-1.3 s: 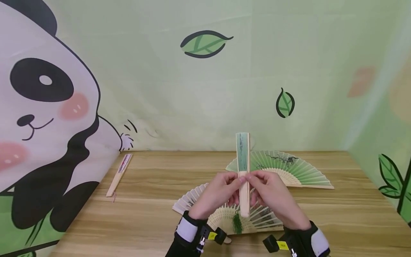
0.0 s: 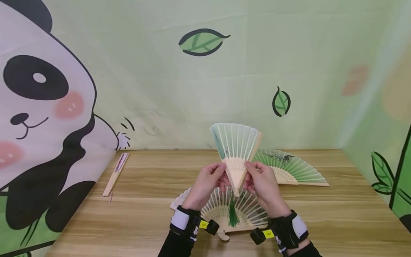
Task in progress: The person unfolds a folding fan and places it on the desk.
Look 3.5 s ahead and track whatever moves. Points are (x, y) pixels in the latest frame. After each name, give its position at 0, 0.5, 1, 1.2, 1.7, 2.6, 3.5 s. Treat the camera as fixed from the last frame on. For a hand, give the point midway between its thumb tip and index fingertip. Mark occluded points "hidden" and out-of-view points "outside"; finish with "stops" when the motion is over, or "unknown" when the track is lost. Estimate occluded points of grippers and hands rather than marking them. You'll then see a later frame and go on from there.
pale green folding fan with green tassel: (236, 153) (236, 150) (238, 148) (238, 147) (239, 145) stops
left hand: (224, 165) (220, 161) (219, 160) (219, 158) (217, 158) stops
right hand: (241, 163) (245, 161) (251, 160) (253, 159) (256, 158) (259, 160) (259, 164)

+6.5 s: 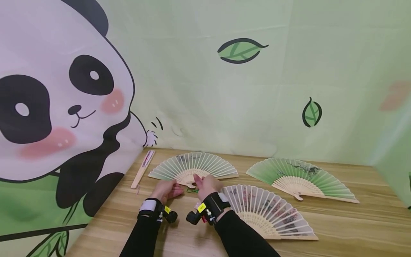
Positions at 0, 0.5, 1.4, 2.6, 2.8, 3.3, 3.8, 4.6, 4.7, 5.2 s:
white folding fan with red blossoms: (143, 168) (143, 168) (144, 166) (148, 165) (161, 162) (216, 164) (263, 171) (276, 175) (275, 175) (274, 169)
left hand: (178, 179) (181, 176) (145, 171) (144, 178) (155, 175) (202, 177) (248, 185) (266, 175) (264, 175) (259, 171)
right hand: (202, 172) (190, 178) (167, 186) (165, 190) (170, 185) (209, 167) (253, 172) (267, 179) (266, 178) (270, 178)

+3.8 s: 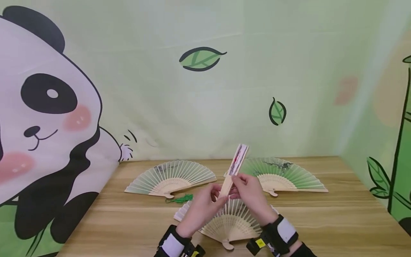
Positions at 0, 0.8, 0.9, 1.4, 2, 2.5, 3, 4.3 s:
white folding fan with red blossoms: (232, 172) (244, 175) (243, 175) (241, 169) (239, 163) (239, 159) (241, 157) (246, 153)
left hand: (222, 187) (238, 176) (237, 176) (231, 173) (223, 169) (220, 167) (216, 166) (217, 164)
right hand: (226, 174) (239, 179) (239, 179) (242, 178) (249, 174) (252, 170) (256, 167) (266, 164)

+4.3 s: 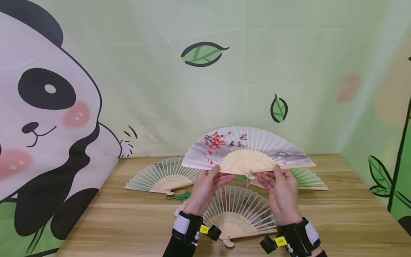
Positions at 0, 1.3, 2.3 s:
white folding fan with red blossoms: (248, 151) (181, 168) (119, 220)
left hand: (218, 162) (157, 177) (93, 223)
right hand: (268, 163) (204, 180) (141, 234)

